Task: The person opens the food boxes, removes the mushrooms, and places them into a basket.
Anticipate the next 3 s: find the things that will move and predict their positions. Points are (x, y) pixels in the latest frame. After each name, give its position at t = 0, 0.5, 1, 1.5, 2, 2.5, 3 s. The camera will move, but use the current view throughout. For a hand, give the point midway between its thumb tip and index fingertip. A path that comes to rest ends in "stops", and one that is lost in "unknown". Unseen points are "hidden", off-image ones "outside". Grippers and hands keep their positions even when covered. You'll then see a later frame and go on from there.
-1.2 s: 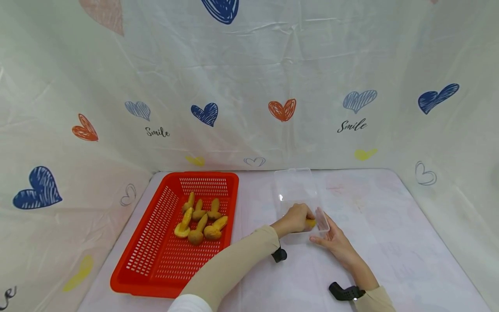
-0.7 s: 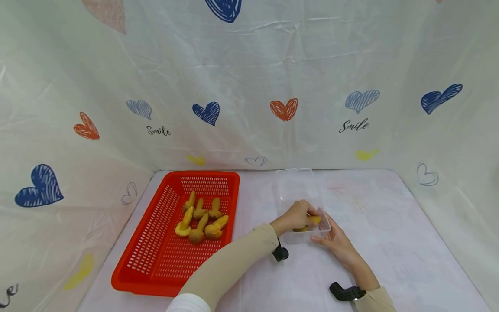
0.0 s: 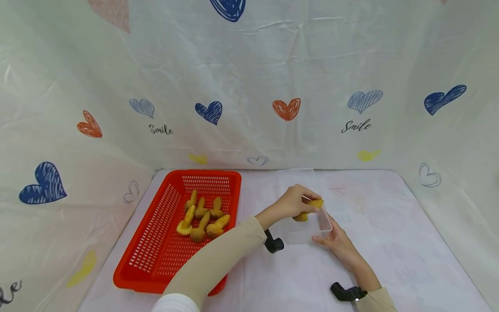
yellow-brown mushroom: (308, 209) (277, 188) (237, 185) (218, 189) (218, 194) stops
left hand: (320, 206) (288, 183) (244, 177) (223, 184) (224, 191) stops

